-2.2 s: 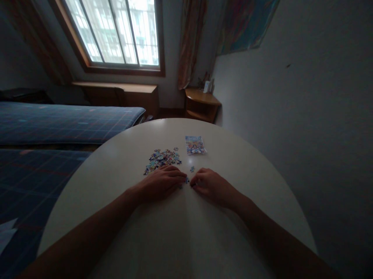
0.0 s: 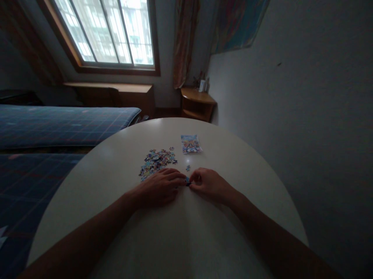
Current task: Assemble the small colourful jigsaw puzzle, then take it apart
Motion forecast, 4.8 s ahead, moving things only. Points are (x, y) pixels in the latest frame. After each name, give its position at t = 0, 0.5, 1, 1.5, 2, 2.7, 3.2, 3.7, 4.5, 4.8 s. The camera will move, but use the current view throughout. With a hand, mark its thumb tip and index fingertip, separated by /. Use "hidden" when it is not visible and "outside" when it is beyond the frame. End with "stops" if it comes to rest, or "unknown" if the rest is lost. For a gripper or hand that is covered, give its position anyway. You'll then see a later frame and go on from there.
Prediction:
joined blue and black puzzle pieces: (188, 182) (188, 182) (188, 182) (188, 187) (186, 187) (182, 189) stops
left hand: (176, 192)/(190, 186) (177, 192)/(191, 187) (173, 188)/(183, 182) (174, 185)/(175, 186) (166, 172)/(166, 170) (160, 170)/(161, 161) (156, 179)/(161, 175) (159, 183)/(163, 179) (168, 186)/(170, 180) (183, 201)/(188, 194)
right hand: (192, 185)/(190, 183) (193, 187)/(193, 190) (192, 188)/(187, 176) (191, 193)/(189, 185) (189, 192)/(187, 184) (183, 178)/(180, 166) (186, 177)/(181, 166) (186, 189)/(181, 166) (179, 180)/(175, 165) (181, 175)/(174, 163)

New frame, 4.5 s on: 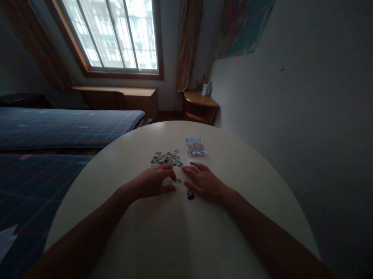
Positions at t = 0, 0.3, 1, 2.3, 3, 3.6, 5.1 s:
joined blue and black puzzle pieces: (191, 195) (191, 195) (191, 195) (183, 189) (181, 186) (183, 179) (189, 189)
dark patterned puzzle piece: (180, 164) (180, 165) hidden hidden hidden (193, 176) (195, 188)
left hand: (173, 189)/(176, 182) (189, 204)/(193, 196) (188, 197)/(191, 198) (185, 195)/(187, 191) (181, 195)/(188, 191) (184, 185)/(182, 180) (184, 193)/(188, 182)
right hand: (184, 182)/(180, 168) (186, 177)/(180, 166) (188, 174)/(184, 174) (186, 174)/(186, 172) (188, 174)/(186, 172) (194, 178)/(192, 179) (196, 186)/(191, 185)

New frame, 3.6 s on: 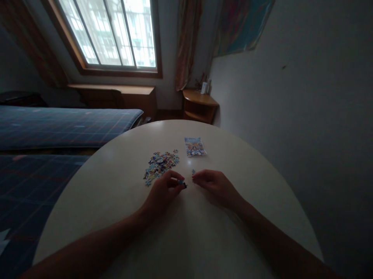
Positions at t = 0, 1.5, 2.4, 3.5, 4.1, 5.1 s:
joined blue and black puzzle pieces: (182, 184) (186, 192) (188, 194) (186, 195) (187, 195) (191, 197)
dark patterned puzzle piece: (193, 177) (195, 189) hidden hidden (196, 185) (202, 187)
left hand: (183, 186)/(181, 181) (183, 194)/(188, 183) (179, 202)/(185, 203) (177, 205)/(186, 202) (179, 205)/(187, 202) (182, 210)/(192, 204)
right hand: (193, 180)/(191, 180) (196, 187)/(190, 186) (191, 193)/(189, 190) (188, 193)/(183, 190) (195, 188)/(188, 183) (203, 192)/(197, 183)

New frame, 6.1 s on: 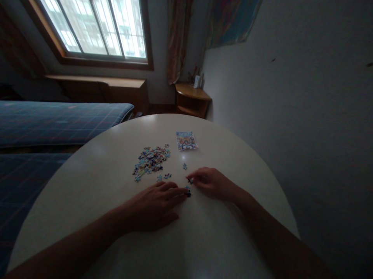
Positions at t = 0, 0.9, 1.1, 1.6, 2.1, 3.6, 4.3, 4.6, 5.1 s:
dark patterned puzzle piece: (191, 181) (191, 185) (190, 186) (192, 186) (195, 187) (192, 171) stops
left hand: (176, 214)/(189, 199) (176, 216)/(189, 199) (176, 216)/(189, 200) (175, 216)/(189, 200) (175, 216)/(188, 199) (178, 207)/(186, 197) (157, 170)/(159, 159) (142, 160)/(142, 154) (146, 160)/(148, 159)
right hand: (194, 182)/(186, 179) (195, 184)/(185, 183) (194, 183)/(185, 180) (195, 183)/(185, 182) (198, 187)/(193, 186) (194, 169)/(191, 168) (196, 169)/(193, 167) (196, 169)/(193, 167) (194, 170)/(191, 170)

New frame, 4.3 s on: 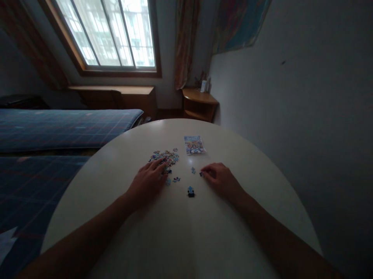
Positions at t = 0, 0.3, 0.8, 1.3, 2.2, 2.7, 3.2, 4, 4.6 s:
black and white puzzle piece: hidden hidden hidden hidden hidden (180, 171) (189, 180) (198, 190) (195, 191)
left hand: (166, 173)/(168, 163) (152, 164)/(152, 158) (156, 164)/(157, 163) (159, 163)/(160, 161) (160, 161)/(161, 162) (176, 172)/(173, 172) (179, 179)/(180, 180) (185, 209)/(190, 208) (183, 210)/(191, 207)
right hand: (204, 173)/(201, 172) (204, 173)/(201, 172) (203, 175)/(200, 174) (202, 176)/(199, 174) (204, 172)/(200, 171) (192, 180)/(190, 171) (192, 183)/(189, 179) (202, 190)/(198, 189) (200, 186)/(190, 185)

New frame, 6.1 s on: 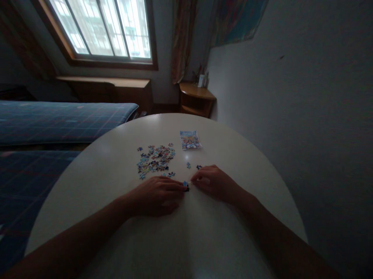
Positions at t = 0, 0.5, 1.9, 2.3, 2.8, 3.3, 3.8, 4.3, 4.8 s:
black and white puzzle piece: (192, 182) (184, 178) hidden hidden (176, 186) stops
left hand: (177, 206)/(186, 202) (180, 181)/(181, 180) (179, 185)/(179, 186) (180, 187)/(180, 189) (171, 177)/(173, 178) (146, 156)/(147, 154) (140, 157)/(141, 158) (163, 169)/(166, 161) (164, 167)/(165, 165)
right hand: (194, 182)/(192, 183) (186, 179)/(186, 178) (186, 192)/(184, 184) (187, 192)/(184, 185) (187, 192)/(184, 185) (189, 189)/(185, 182) (192, 182)/(186, 171) (192, 181)/(188, 166) (192, 181)/(188, 167)

